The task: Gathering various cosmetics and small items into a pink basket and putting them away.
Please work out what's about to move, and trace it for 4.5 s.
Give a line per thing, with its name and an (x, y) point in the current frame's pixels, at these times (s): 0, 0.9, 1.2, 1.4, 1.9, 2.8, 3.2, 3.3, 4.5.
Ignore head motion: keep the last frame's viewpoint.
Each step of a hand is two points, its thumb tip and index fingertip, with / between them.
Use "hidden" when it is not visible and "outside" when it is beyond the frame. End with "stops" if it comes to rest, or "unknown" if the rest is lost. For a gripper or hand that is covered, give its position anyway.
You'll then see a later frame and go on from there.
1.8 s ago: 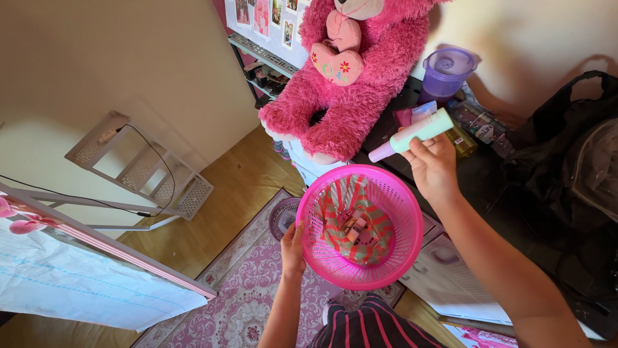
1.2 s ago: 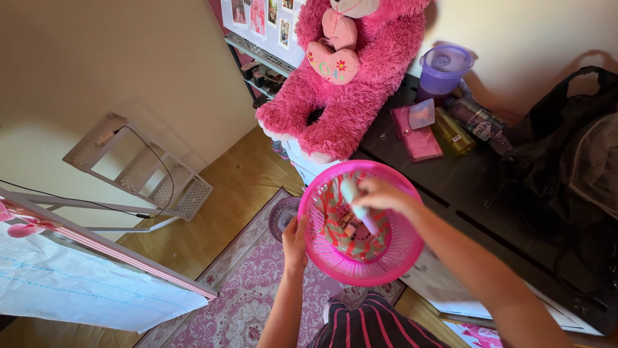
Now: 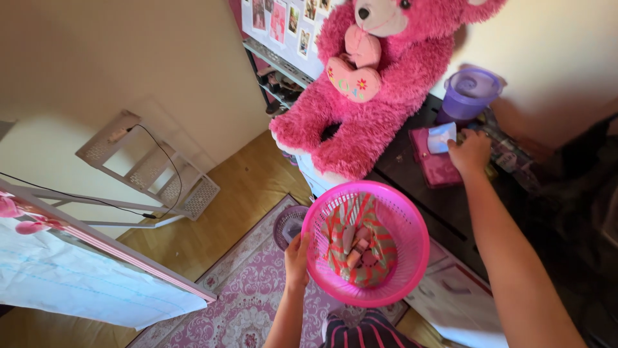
small light blue pouch: (441, 138) (434, 138) (417, 155) (412, 163) (411, 172) (459, 178) (439, 185) (404, 183) (366, 263)
right hand: (448, 140)/(462, 129) (446, 136)/(448, 132) (429, 148)/(425, 141) (420, 154)/(421, 151) (413, 161)/(413, 154) (446, 151)/(436, 160) (446, 169)/(420, 160) (409, 166)/(406, 163) (427, 162)/(439, 152)

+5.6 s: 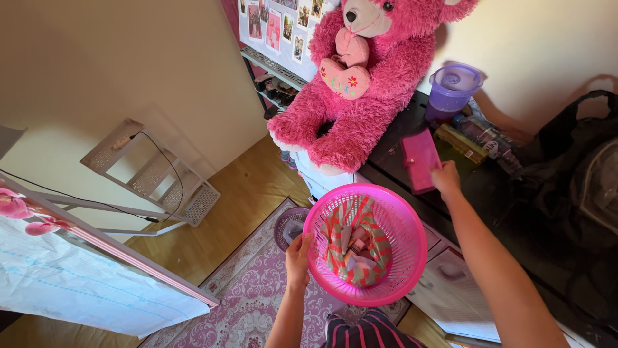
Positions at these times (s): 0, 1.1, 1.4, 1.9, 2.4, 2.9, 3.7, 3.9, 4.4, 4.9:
pink plastic basket: (365, 245) (367, 246) (365, 247) (363, 246) (358, 242) (356, 237) (374, 240) (376, 242) (388, 253) (375, 249)
flat pink case: (422, 160) (398, 157) (403, 157) (402, 172) (409, 178) (415, 179) (403, 177) (394, 229) (375, 250) (382, 259)
left hand: (308, 235)/(313, 231) (309, 235)/(315, 231) (309, 236)/(315, 232) (307, 238)/(311, 233) (301, 239)/(307, 234) (301, 239)/(302, 239) (320, 236)/(319, 238) (322, 238)/(321, 240) (330, 240)/(330, 242) (318, 243)/(320, 244)
right hand: (426, 168)/(442, 164) (414, 174)/(414, 161) (419, 169)/(423, 157) (410, 196)/(416, 186) (415, 191)/(435, 160) (424, 183)/(427, 173) (418, 189)/(422, 168) (402, 225)/(386, 210) (364, 236)/(357, 231) (400, 249)/(399, 245)

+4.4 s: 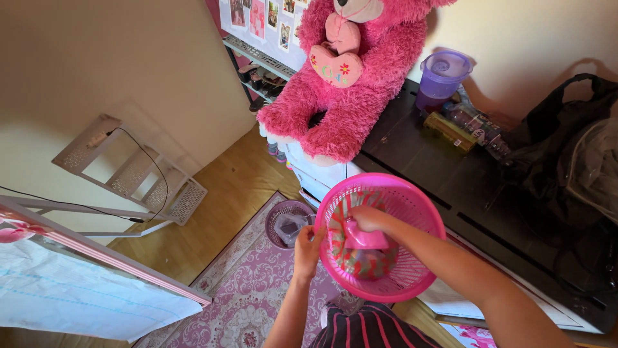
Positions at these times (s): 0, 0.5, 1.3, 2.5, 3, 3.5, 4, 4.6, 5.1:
pink plastic basket: (380, 238) (366, 235) (365, 233) (361, 232) (362, 232) (360, 231) (360, 227) (357, 224) (364, 226)
yellow bottle with black cap: (449, 131) (449, 131) (449, 131) (412, 141) (406, 139) (391, 134) (385, 143) (396, 132) (370, 218)
left hand: (322, 228)/(322, 230) (310, 232)/(312, 233) (309, 230)/(310, 232) (307, 229)/(308, 232) (307, 229)/(309, 233) (307, 228)/(309, 232) (305, 226)/(307, 230) (302, 225)/(305, 229) (309, 226)/(311, 228)
right hand: (355, 223)/(348, 218) (391, 234)/(389, 231) (374, 191)/(367, 190) (415, 149)/(411, 147) (418, 152)/(398, 141) (394, 162)/(393, 132) (395, 149)/(394, 133) (395, 153)/(390, 132) (373, 226)/(372, 215)

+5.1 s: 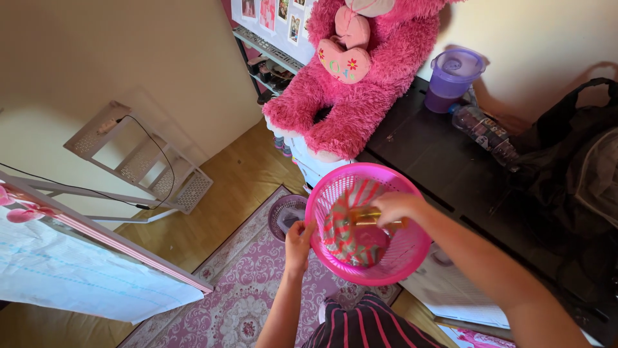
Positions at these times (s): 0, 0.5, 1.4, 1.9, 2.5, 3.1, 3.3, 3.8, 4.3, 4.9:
pink plastic basket: (369, 224) (364, 226) (366, 228) (369, 229) (371, 227) (367, 224) (366, 222) (362, 220) (360, 215) (372, 223)
yellow bottle with black cap: (375, 217) (355, 225) (356, 224) (357, 224) (359, 223) (355, 220) (355, 219) (353, 217) (351, 213) (352, 221)
clear water bottle with blue cap: (487, 134) (487, 134) (477, 131) (430, 142) (410, 124) (390, 125) (388, 123) (397, 135) (398, 128) (391, 221)
right hand: (377, 225)/(377, 213) (365, 208)/(360, 201) (471, 147)/(499, 116) (430, 145)/(430, 138) (423, 140)/(403, 128) (395, 156)/(398, 119) (391, 152)/(404, 115) (402, 145)/(403, 132) (395, 155)/(402, 120) (381, 230)/(390, 221)

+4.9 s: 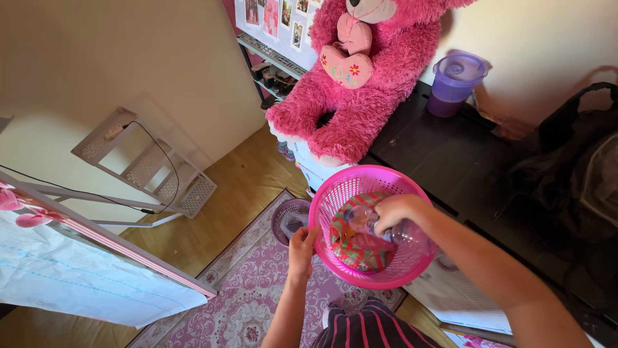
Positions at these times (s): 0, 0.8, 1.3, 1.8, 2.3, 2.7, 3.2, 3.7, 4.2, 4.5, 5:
pink plastic basket: (373, 227) (370, 232) (369, 229) (370, 237) (370, 241) (372, 240) (376, 236) (373, 232) (368, 231) stops
flat pink case: (371, 243) (373, 246) (378, 247) (387, 251) (385, 251) (386, 253) (388, 251) (383, 246) (380, 244) stops
yellow bottle with black cap: (353, 225) (356, 235) (366, 235) (374, 239) (372, 242) (373, 242) (376, 240) (371, 235) (366, 235) stops
clear water bottle with blue cap: (391, 225) (365, 213) (362, 218) (381, 217) (380, 218) (384, 220) (384, 217) (379, 212) (372, 213) (369, 211) (358, 212)
pinkish item in clear plastic bag: (514, 129) (514, 129) (514, 129) (514, 129) (530, 133) (516, 137) (491, 121) (409, 165) (403, 161) (399, 163) (384, 211)
right hand: (382, 235)/(391, 226) (366, 222)/(360, 216) (362, 215)/(351, 200) (491, 136)/(498, 124) (513, 164)/(548, 130) (513, 165)/(527, 150) (490, 138)/(494, 127) (423, 179)/(413, 170) (412, 184)/(415, 162) (414, 174)/(418, 163) (406, 205)/(395, 192)

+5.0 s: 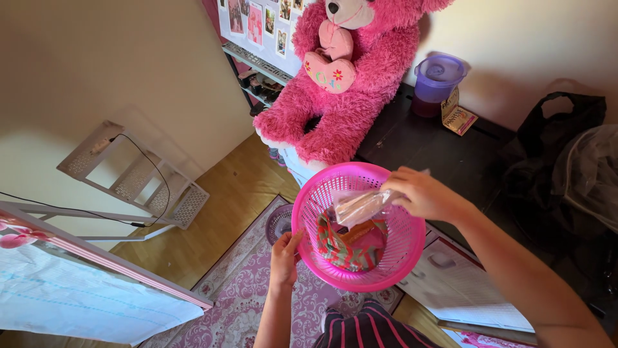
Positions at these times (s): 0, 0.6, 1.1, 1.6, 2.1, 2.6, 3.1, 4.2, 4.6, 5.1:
pink plastic basket: (358, 227) (369, 231) (363, 228) (362, 230) (361, 231) (361, 228) (360, 229) (365, 230) (392, 191) (441, 143)
clear water bottle with blue cap: (350, 213) (359, 211) (367, 209) (366, 209) (363, 212) (364, 211) (362, 212) (381, 223) (408, 199) (442, 168)
pinkish item in clear plastic bag: (365, 206) (345, 220) (351, 222) (351, 220) (351, 222) (351, 225) (348, 231) (350, 242) (373, 219) (412, 162)
gold Pantene sachets: (457, 114) (457, 114) (457, 114) (456, 111) (449, 106) (413, 112) (393, 155) (342, 218) (366, 184) hidden
left hand: (298, 232)/(303, 234) (307, 232)/(311, 234) (302, 233)/(306, 236) (300, 233)/(304, 235) (300, 232)/(304, 235) (302, 233)/(305, 236) (299, 236)/(302, 238) (299, 237)/(302, 236) (307, 192)/(313, 194) (372, 100)/(371, 104)
right hand: (395, 203)/(383, 191) (367, 225)/(348, 217) (393, 152)/(393, 137) (424, 136)/(433, 119) (450, 122)/(452, 113) (430, 118)/(446, 108) (408, 141)/(410, 134) (377, 188)/(362, 182) (407, 180)/(390, 168) (460, 168)/(450, 160)

